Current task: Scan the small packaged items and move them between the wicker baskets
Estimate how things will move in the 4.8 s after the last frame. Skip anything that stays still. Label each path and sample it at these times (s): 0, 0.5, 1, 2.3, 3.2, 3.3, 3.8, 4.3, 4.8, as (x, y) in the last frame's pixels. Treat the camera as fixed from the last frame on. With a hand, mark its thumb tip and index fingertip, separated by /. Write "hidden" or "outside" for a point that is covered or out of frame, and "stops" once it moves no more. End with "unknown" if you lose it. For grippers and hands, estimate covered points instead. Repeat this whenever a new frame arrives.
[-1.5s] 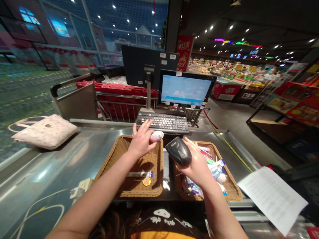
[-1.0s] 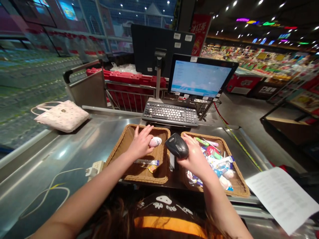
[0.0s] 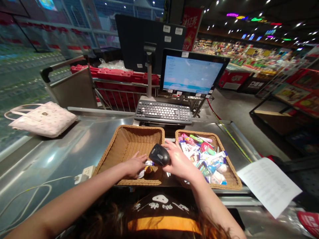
black barcode scanner: (159, 155) (198, 142) (209, 143) (195, 150) (191, 149) (190, 149) (179, 148) (170, 148) (171, 145)
pink and white egg-shaped candy: (141, 173) hidden hidden (129, 167) stops
white and blue stick packet: hidden hidden (192, 140) (181, 127) (177, 129) (172, 129) (145, 138) (137, 151) (135, 154)
left hand: (139, 177)/(147, 169) (175, 145)/(185, 140) (182, 147)/(184, 148) (173, 121)/(173, 126) (166, 120)/(164, 124) (162, 120)/(160, 124) (142, 132)/(142, 135) (137, 145)/(135, 149) (134, 144)/(137, 143)
right hand: (165, 166)/(160, 156) (196, 153)/(197, 136) (206, 153)/(208, 138) (200, 163)/(193, 143) (195, 162)/(191, 141) (194, 161)/(189, 141) (184, 159)/(177, 142) (174, 159)/(167, 143) (175, 157)/(169, 140)

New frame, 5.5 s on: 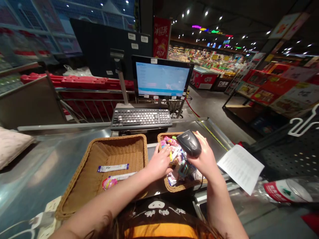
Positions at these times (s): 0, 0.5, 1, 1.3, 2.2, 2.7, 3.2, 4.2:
black barcode scanner: (189, 143) (195, 142) (197, 145) (194, 143) (176, 146) (172, 145) (160, 146) (146, 154)
striped spiral lollipop: (171, 155) (173, 150) (171, 145) (169, 136) (150, 126) (144, 129) (132, 135) (125, 172)
left hand: (173, 169)/(171, 161) (172, 155)/(171, 160) (157, 145)/(155, 149) (153, 141)/(151, 144) (131, 135)/(132, 136) (125, 137)/(126, 139) (112, 145)/(113, 148) (114, 169)/(120, 167)
right hand: (189, 153)/(188, 136) (194, 153)/(193, 137) (196, 155)/(196, 139) (193, 153)/(194, 137) (179, 158)/(172, 144) (175, 157)/(169, 139) (164, 157)/(158, 142) (151, 165)/(145, 152)

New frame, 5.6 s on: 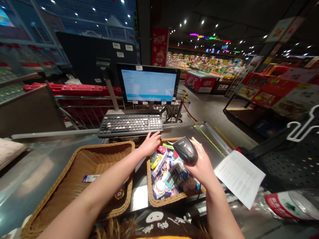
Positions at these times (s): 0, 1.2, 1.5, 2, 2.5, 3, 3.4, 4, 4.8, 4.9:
black barcode scanner: (185, 151) (179, 153) (170, 153) (141, 151) (132, 157) (123, 157) (120, 156) (120, 155) (126, 155) (128, 154)
pink candy tube: (161, 149) (158, 138) (153, 132) (133, 124) (121, 125) (112, 128) (107, 138) (109, 163) (119, 173) (118, 173)
left hand: (157, 147)/(158, 147) (151, 142)/(151, 138) (142, 137)/(142, 132) (118, 132)/(120, 126) (104, 133)/(107, 127) (97, 136)/(99, 129) (91, 145)/(93, 140) (99, 167)/(100, 164) (111, 170)/(114, 168) (113, 167)/(116, 164)
right hand: (185, 160)/(185, 142) (179, 164)/(179, 144) (170, 163)/(168, 144) (148, 163)/(137, 144) (136, 170)/(126, 152) (129, 169)/(119, 152) (124, 168)/(116, 151) (123, 167)/(117, 153) (130, 166)/(124, 151) (133, 166)/(126, 150)

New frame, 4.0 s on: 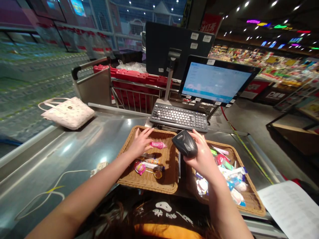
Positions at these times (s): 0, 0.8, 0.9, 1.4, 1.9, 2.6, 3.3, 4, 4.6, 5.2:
black barcode scanner: (185, 143) (189, 145) (191, 145) (235, 144) (250, 154) (252, 156) (251, 159) (250, 160) (252, 162) (253, 164)
pink candy tube: (158, 145) (159, 156) stops
left hand: (152, 146)/(152, 144) (155, 151)/(157, 150) (158, 149)/(160, 148) (191, 143)/(192, 137) (198, 145)/(201, 146) (194, 150)/(198, 147) (204, 157)/(213, 151) (203, 156)/(205, 149) (207, 164)/(219, 157) (204, 157)/(207, 152)
right hand: (186, 155)/(183, 142) (192, 157)/(187, 141) (194, 157)/(190, 141) (230, 155)/(235, 138) (245, 163)/(252, 147) (248, 167)/(254, 149) (247, 170)/(250, 153) (249, 172)/(249, 154) (248, 172)/(250, 155) (249, 175)/(251, 156)

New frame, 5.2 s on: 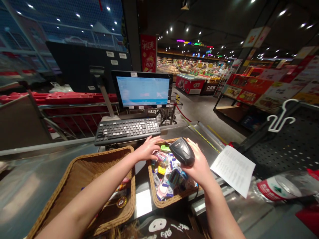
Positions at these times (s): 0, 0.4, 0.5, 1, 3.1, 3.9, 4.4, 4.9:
black barcode scanner: (182, 152) (172, 150) (167, 150) (140, 160) (115, 175) (168, 150) (173, 147) (174, 146)
small pink and blue candy pack: (161, 157) (148, 142) (142, 140) (117, 135) hidden (100, 213) stops
yellow candy pack: (161, 169) (161, 169) (161, 169) (161, 169) (161, 169) (161, 169) (163, 163) (161, 161)
left hand: (158, 161)/(160, 154) (145, 145)/(143, 141) (139, 143)/(137, 139) (112, 140)/(110, 137) unknown
right hand: (182, 162)/(179, 146) (172, 160)/(170, 143) (167, 161)/(163, 143) (146, 172)/(135, 154) (120, 188)/(111, 175) (168, 161)/(167, 144) (174, 158)/(172, 143) (174, 157)/(173, 141)

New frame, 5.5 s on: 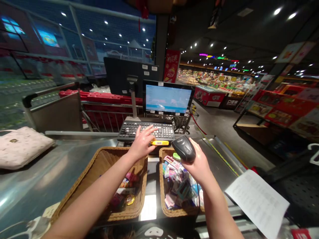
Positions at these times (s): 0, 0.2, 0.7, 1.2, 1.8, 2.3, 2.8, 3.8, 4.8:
black barcode scanner: (183, 149) (175, 148) (158, 150) (150, 154) (135, 160) (127, 172) (123, 179) (194, 161) (197, 163)
yellow candy pack: (160, 143) (155, 136) (147, 129) (136, 131) (121, 150) (116, 175) (114, 182) hidden hidden
left hand: (154, 144)/(154, 144) (148, 136)/(149, 136) (138, 131)/(140, 130) (127, 133)/(130, 131) (113, 152)/(114, 151) (109, 177)/(109, 175) (107, 190)/(110, 188) (166, 162)/(172, 159) (166, 164)/(171, 161)
right hand: (179, 157)/(183, 142) (174, 157)/(172, 141) (161, 161)/(154, 146) (153, 165)/(146, 150) (139, 172)/(131, 159) (131, 184)/(125, 172) (128, 191)/(123, 181) (193, 171)/(194, 154) (196, 171)/(197, 154)

